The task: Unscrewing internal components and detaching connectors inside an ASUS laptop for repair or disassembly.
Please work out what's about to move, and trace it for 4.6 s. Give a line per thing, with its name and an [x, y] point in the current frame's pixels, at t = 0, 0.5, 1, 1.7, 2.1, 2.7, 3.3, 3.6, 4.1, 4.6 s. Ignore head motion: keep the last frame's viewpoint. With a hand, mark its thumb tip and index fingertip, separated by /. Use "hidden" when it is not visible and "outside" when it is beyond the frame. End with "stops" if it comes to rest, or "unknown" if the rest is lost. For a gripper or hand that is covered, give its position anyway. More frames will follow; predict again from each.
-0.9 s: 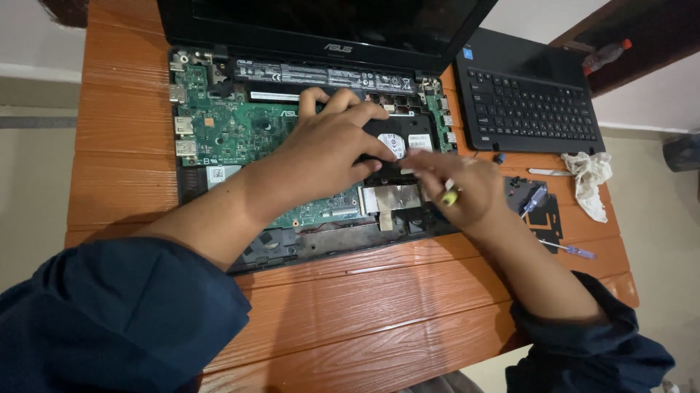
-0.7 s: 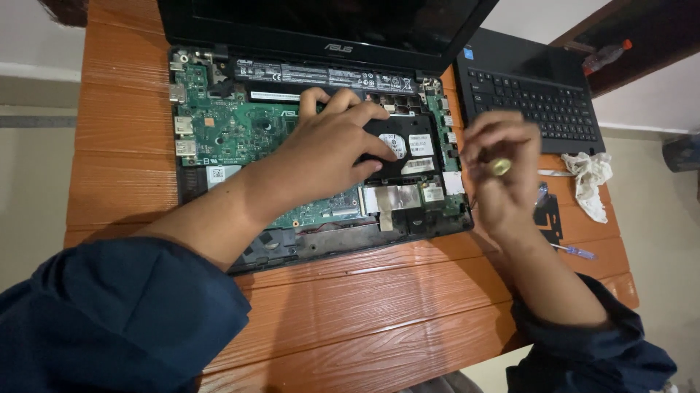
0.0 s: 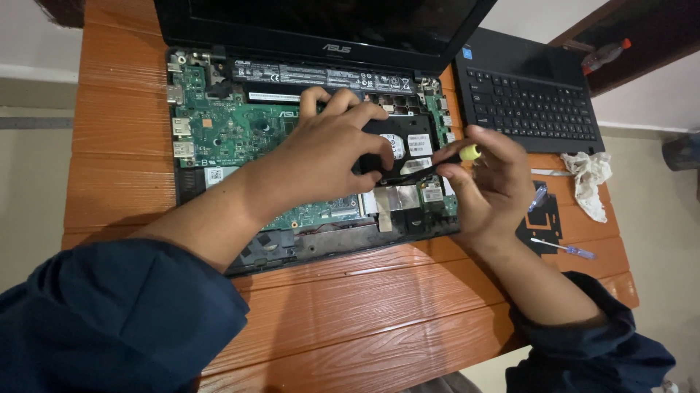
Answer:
right hand: [440, 166]/[474, 124] [445, 160]/[482, 139] [443, 161]/[479, 138] [442, 164]/[475, 140] [443, 166]/[476, 142] [447, 160]/[479, 139] [443, 164]/[478, 142] [444, 164]/[478, 143] [446, 161]/[483, 139] [449, 155]/[488, 135]

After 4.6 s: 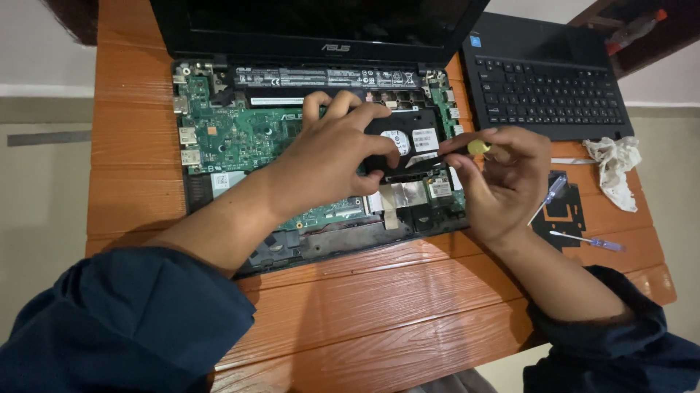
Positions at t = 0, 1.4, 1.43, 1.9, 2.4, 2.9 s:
right hand: [452, 151]/[490, 129] [448, 160]/[482, 138] [448, 160]/[483, 138] [448, 161]/[483, 138] [448, 165]/[482, 142] [446, 168]/[485, 146]

